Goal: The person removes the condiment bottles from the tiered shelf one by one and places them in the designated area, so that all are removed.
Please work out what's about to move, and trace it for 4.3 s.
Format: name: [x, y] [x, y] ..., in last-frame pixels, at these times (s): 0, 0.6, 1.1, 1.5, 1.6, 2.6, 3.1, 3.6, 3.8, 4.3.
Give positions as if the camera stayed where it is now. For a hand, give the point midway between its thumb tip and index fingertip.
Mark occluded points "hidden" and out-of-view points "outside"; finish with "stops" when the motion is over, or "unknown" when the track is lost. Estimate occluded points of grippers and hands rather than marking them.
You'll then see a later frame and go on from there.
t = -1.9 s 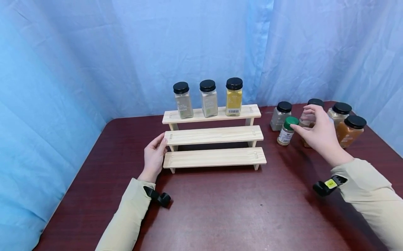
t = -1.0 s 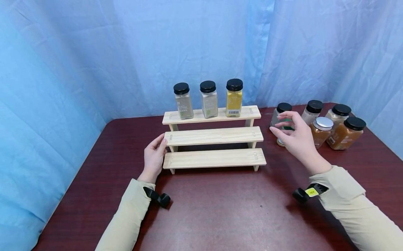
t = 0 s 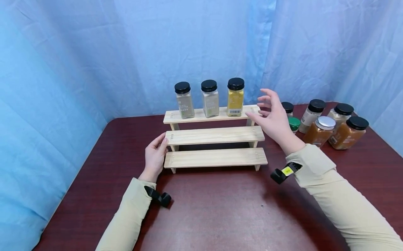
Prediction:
black-lidded jar of yellow powder: [236, 98] [236, 98] [236, 98] [235, 97] [235, 97] [241, 97] [247, 106] [253, 120] [258, 124] [271, 134]
right hand: [256, 101] [241, 94] [237, 95] [236, 94] [236, 93] [242, 94] [250, 103] [257, 118] [262, 122] [278, 133]

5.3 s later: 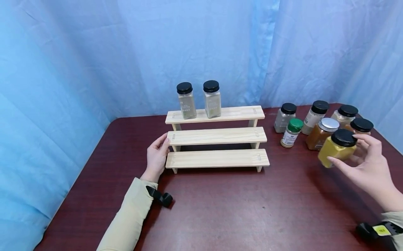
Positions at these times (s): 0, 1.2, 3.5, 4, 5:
black-lidded jar of yellow powder: [336, 149] [368, 153] stops
right hand: [343, 146] [373, 143] unknown

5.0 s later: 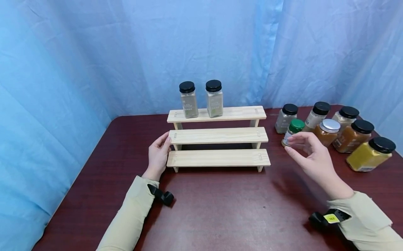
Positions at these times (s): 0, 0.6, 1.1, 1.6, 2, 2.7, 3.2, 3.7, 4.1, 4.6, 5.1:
black-lidded jar of off-white powder: [214, 99] [214, 99] [214, 99] [214, 99] [214, 99] [214, 99] [214, 99] [215, 99] [215, 99] [216, 100] [226, 99]
right hand: [291, 142] [270, 136] [250, 124] [238, 109] [230, 104] [218, 97] [216, 96] [216, 96] [216, 96] [218, 97] [229, 98]

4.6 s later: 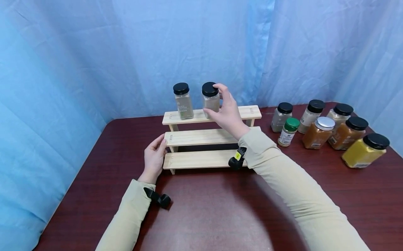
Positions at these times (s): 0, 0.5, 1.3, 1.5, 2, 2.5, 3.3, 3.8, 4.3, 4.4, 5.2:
black-lidded jar of off-white powder: [211, 100] [220, 100] [235, 124] [242, 128] [261, 142] [281, 148] [313, 153] [321, 155] [325, 153] [326, 153] [329, 152]
right hand: [212, 98] [223, 98] [242, 123] [249, 128] [269, 140] [290, 146] [318, 152] [327, 152] [331, 150] stops

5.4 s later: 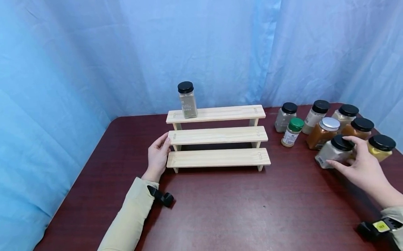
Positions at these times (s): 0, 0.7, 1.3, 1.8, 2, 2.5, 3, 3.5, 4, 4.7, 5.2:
right hand: [338, 150] [341, 143] [338, 137] [317, 142] [309, 143] [282, 138] [248, 125] [221, 110] [200, 103] [190, 98] [189, 98]

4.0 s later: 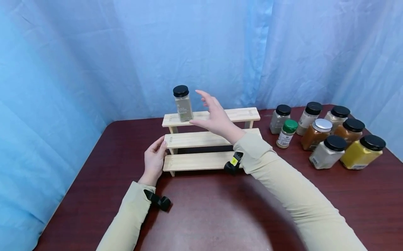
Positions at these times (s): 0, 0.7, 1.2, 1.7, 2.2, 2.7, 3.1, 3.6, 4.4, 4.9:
black-lidded jar of gray-green powder: [183, 104] [183, 104] [183, 103] [184, 103] [186, 105] [194, 105] [202, 109] [205, 125] [232, 150] [253, 160]
right hand: [196, 106] [186, 101] [185, 101] [187, 98] [191, 100] [200, 101] [208, 106] [214, 124] [242, 150] [260, 159]

